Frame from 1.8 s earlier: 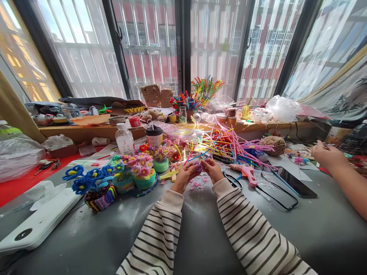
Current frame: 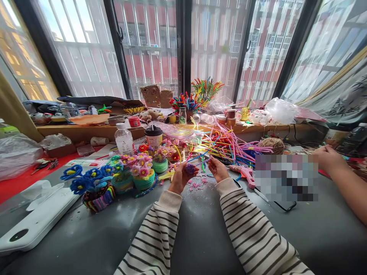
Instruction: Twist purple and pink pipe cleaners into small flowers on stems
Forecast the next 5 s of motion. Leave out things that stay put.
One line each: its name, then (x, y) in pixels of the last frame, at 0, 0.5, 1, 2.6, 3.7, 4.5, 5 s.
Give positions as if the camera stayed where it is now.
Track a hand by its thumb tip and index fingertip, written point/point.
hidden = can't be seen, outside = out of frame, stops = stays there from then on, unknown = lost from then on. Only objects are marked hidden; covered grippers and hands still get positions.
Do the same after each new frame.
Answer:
purple pipe cleaner flower: (190, 170) (181, 164) (184, 162) (187, 164) stops
thin metal rod: hidden (196, 176) (197, 176) (203, 170) (195, 172) stops
left hand: (187, 162)/(194, 166) (175, 160)/(182, 159) (178, 159)/(186, 158) (188, 164)/(186, 162) (191, 165)/(188, 162) stops
right hand: (211, 158)/(211, 159) (204, 176)/(203, 173) (202, 173)/(207, 175) (208, 177)/(209, 177) (190, 179)/(197, 185) (191, 176)/(196, 185) (192, 176)/(196, 185)

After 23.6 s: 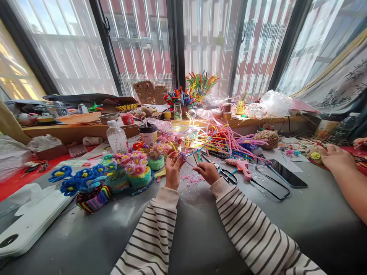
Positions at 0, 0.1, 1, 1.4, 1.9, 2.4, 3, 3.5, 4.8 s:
purple pipe cleaner flower: (182, 156) (181, 157) (186, 163) (186, 163) (183, 162) (185, 161) (185, 161) (188, 161) (197, 162)
thin metal rod: (196, 160) (197, 159) (190, 167) (190, 166) (191, 165) (192, 164) (193, 164) (196, 166) hidden
left hand: (181, 157)/(176, 153) (180, 156)/(174, 153) (186, 160)/(178, 161) (186, 159)/(177, 161) (184, 158)/(176, 160) (187, 159)/(178, 158) (186, 159)/(177, 158) (188, 161)/(181, 157) (191, 163)/(187, 157)
right hand: (193, 168)/(200, 174) (194, 166)/(199, 174) (188, 173)/(192, 183) (188, 172)/(193, 183) (189, 172)/(197, 180) (190, 171)/(195, 181) (190, 171)/(199, 178) (195, 174)/(206, 178) (200, 161)/(202, 164)

